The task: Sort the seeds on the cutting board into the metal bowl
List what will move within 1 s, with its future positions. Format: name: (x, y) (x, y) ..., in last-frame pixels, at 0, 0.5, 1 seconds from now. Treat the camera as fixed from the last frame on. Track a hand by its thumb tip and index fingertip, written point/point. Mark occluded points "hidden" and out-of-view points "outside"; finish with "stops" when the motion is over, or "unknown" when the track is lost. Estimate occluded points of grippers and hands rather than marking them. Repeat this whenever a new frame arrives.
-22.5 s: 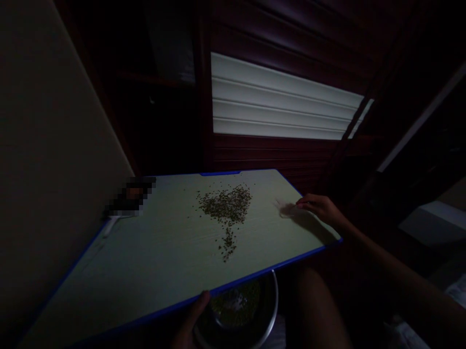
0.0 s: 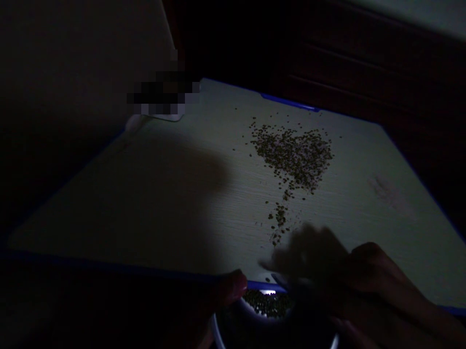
left hand: (244, 280)/(248, 296) (233, 277)/(247, 295) (242, 275)/(263, 287)

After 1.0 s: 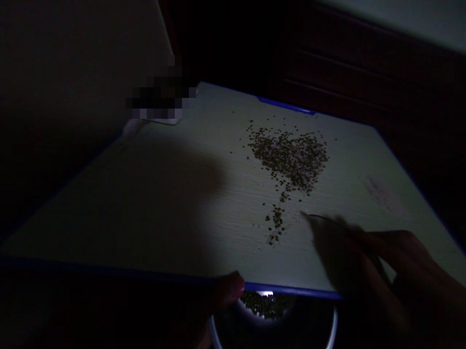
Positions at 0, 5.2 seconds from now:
left hand: (239, 276)/(261, 289) (247, 279)/(249, 291)

